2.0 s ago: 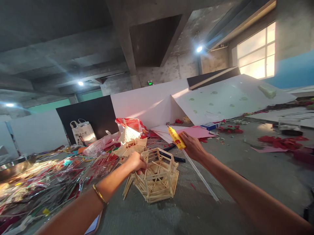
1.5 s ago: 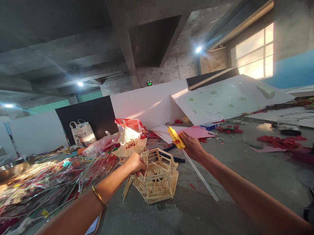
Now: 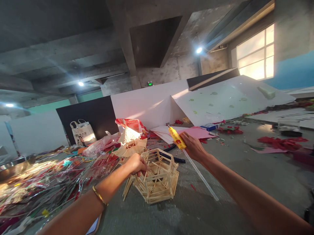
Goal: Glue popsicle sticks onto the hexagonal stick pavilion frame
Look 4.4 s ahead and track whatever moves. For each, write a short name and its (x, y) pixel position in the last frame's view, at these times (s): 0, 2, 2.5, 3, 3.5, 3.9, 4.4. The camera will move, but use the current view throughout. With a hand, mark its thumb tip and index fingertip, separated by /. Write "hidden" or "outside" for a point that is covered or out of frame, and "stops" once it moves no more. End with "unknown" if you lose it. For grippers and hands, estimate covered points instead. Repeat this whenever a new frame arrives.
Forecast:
left hand: (151, 169)/(146, 173) (155, 150)/(153, 153) (157, 152)/(154, 154) (157, 155)/(155, 156) stops

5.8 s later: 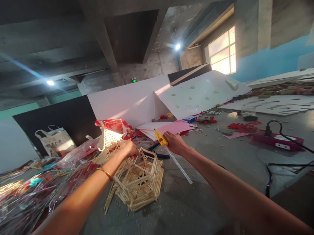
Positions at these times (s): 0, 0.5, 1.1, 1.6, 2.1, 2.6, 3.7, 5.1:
right hand: (164, 142)/(165, 139) (163, 142)/(164, 140) (159, 143)/(163, 142) (158, 145)/(162, 144) stops

